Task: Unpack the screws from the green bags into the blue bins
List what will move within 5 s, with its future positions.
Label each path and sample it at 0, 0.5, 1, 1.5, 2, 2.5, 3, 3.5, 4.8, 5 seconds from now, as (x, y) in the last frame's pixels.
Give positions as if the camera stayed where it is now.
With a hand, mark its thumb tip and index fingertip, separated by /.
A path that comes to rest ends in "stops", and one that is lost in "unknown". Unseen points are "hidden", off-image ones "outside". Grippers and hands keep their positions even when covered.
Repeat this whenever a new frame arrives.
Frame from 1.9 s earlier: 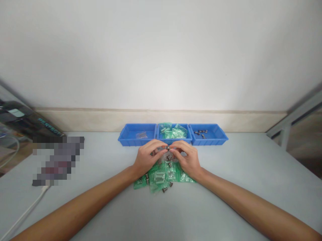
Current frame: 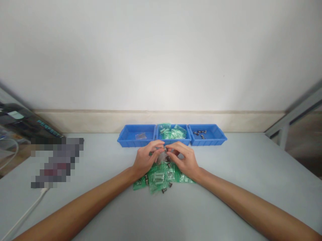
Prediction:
right hand: (168, 152)/(164, 148) (169, 150)/(166, 148) (169, 150)/(166, 148) (168, 150)/(165, 151) (168, 150)/(167, 155) (169, 150)/(168, 155) (170, 150)/(165, 148) (170, 150)/(166, 150) stops

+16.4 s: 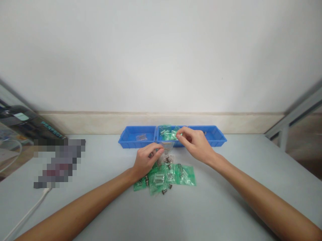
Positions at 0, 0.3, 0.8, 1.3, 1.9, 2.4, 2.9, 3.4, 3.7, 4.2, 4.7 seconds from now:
right hand: (178, 135)/(177, 140) (176, 136)/(175, 142) (169, 148)/(169, 151) (169, 151)/(168, 155) (169, 152)/(168, 156) (170, 151)/(167, 147) (169, 153)/(168, 152) (169, 151)/(170, 155) (170, 152)/(170, 157) (169, 152)/(169, 155) (171, 151)/(169, 153)

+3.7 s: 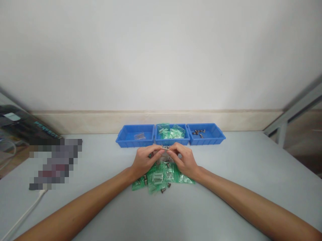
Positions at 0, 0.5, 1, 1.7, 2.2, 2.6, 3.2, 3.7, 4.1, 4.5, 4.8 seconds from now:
small clear bag with pins: (165, 149) (165, 151) (165, 150) (164, 151) (164, 149) (165, 146) (163, 148) (166, 147) (197, 107) (164, 134) (139, 123)
left hand: (164, 150)/(163, 151) (163, 150)/(163, 151) (161, 149)/(163, 148) (159, 150)/(164, 152) (161, 149)/(161, 146) (163, 149)/(164, 144) (160, 148)/(159, 154) (161, 149)/(162, 149) (157, 146)/(160, 145) (154, 134)/(154, 136) (136, 122)/(135, 126)
right hand: (168, 150)/(169, 155) (167, 151)/(167, 154) (169, 150)/(167, 151) (167, 154)/(165, 150) (167, 149)/(166, 150) (166, 146)/(165, 147) (166, 151)/(164, 151) (170, 143)/(173, 151) (202, 106)/(199, 115) (175, 134)/(175, 142) (172, 155)/(166, 156)

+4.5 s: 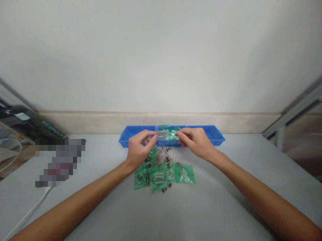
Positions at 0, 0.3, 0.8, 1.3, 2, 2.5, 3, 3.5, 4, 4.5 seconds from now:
small clear bag with pins: (166, 135) (141, 124) (136, 129) (139, 138) stops
small metal screw: hidden hidden (168, 151) (171, 144) (168, 147) stops
left hand: (156, 135)/(156, 137) (139, 124)/(138, 127) (141, 125)/(140, 123) (159, 141)/(160, 141) (166, 148)/(167, 146) (164, 147)/(164, 145) (166, 146)/(168, 145) (166, 146)/(164, 144) (167, 149)/(169, 149) (166, 144)/(165, 144)
right hand: (176, 135)/(176, 143) (173, 155)/(167, 156) (173, 153)/(168, 153) (173, 146)/(169, 142) (168, 147)/(168, 147) (173, 144)/(172, 150) (176, 142)/(174, 149) (168, 152)/(165, 149) (169, 149)/(166, 151) (176, 143)/(172, 150)

